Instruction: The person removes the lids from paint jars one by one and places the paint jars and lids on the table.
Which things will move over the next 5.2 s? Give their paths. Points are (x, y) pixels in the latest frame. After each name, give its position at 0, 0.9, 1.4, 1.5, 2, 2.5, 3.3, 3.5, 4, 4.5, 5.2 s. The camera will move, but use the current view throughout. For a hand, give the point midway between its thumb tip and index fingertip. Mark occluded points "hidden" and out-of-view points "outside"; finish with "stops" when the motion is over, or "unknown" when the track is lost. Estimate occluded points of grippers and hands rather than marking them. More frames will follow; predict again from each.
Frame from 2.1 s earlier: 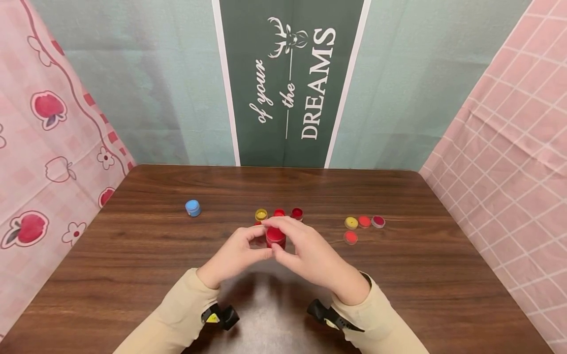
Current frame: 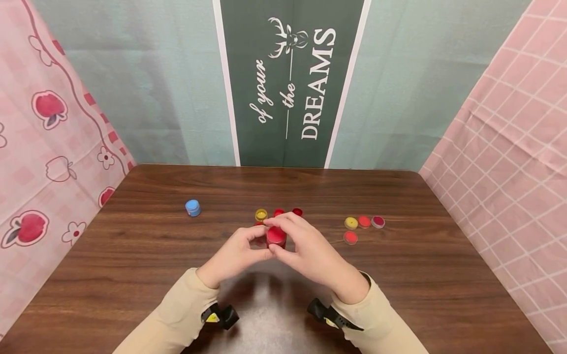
red jar lid: (276, 234) (278, 234) (277, 233) (276, 233) (277, 232) (276, 233) (280, 230) (280, 230) (283, 230) (283, 229) (288, 228)
right hand: (271, 238) (272, 237) (275, 237) (275, 236) (272, 237) (274, 236) (276, 233) (276, 233) (279, 232) (280, 231) (284, 229)

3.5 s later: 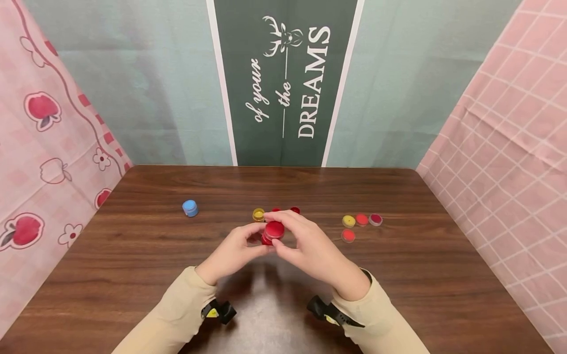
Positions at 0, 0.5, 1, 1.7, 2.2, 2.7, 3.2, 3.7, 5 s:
red paint jar: (268, 240) (269, 239) (267, 239) (273, 244) (280, 237) stops
red jar lid: (274, 229) (276, 229) (277, 228) (282, 226) (285, 223) (364, 216) hidden hidden (361, 234)
blue paint jar: (190, 211) (190, 211) (190, 211) (190, 211) (190, 211) (190, 211) (191, 212) (192, 212) (263, 237)
blue jar lid: (189, 205) (189, 205) (189, 205) (189, 205) (189, 205) (189, 205) (190, 205) (190, 205) (265, 232)
left hand: (282, 243) (278, 240) (275, 242) (279, 248) (283, 256) (291, 257) (210, 193) (203, 208) (271, 232)
right hand: (271, 233) (274, 232) (275, 230) (279, 228) (286, 223) (366, 214) (367, 237) (368, 235) (274, 237)

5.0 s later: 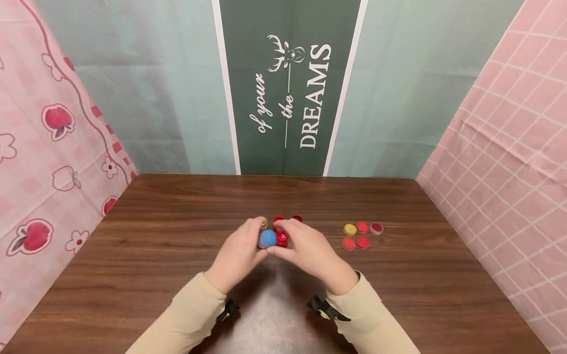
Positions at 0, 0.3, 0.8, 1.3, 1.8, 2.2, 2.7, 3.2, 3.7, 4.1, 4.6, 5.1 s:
blue paint jar: (266, 242) (269, 239) (269, 236) (276, 242) (277, 241) (278, 247) (274, 242) (272, 240) (272, 241) (273, 242) (275, 246) (297, 236)
blue jar lid: (268, 237) (275, 235) (276, 236) (282, 239) (283, 238) (282, 240) (278, 234) (276, 232) (276, 233) (277, 235) (280, 239) (380, 232)
left hand: (274, 238) (279, 244) (280, 243) (285, 251) (289, 253) (290, 252) (287, 250) (286, 249) (286, 250) (286, 250) (291, 255) (304, 241)
right hand: (277, 242) (278, 247) (277, 245) (283, 249) (279, 247) (277, 243) (276, 241) (274, 239) (276, 240) (273, 242) (279, 243) (384, 230)

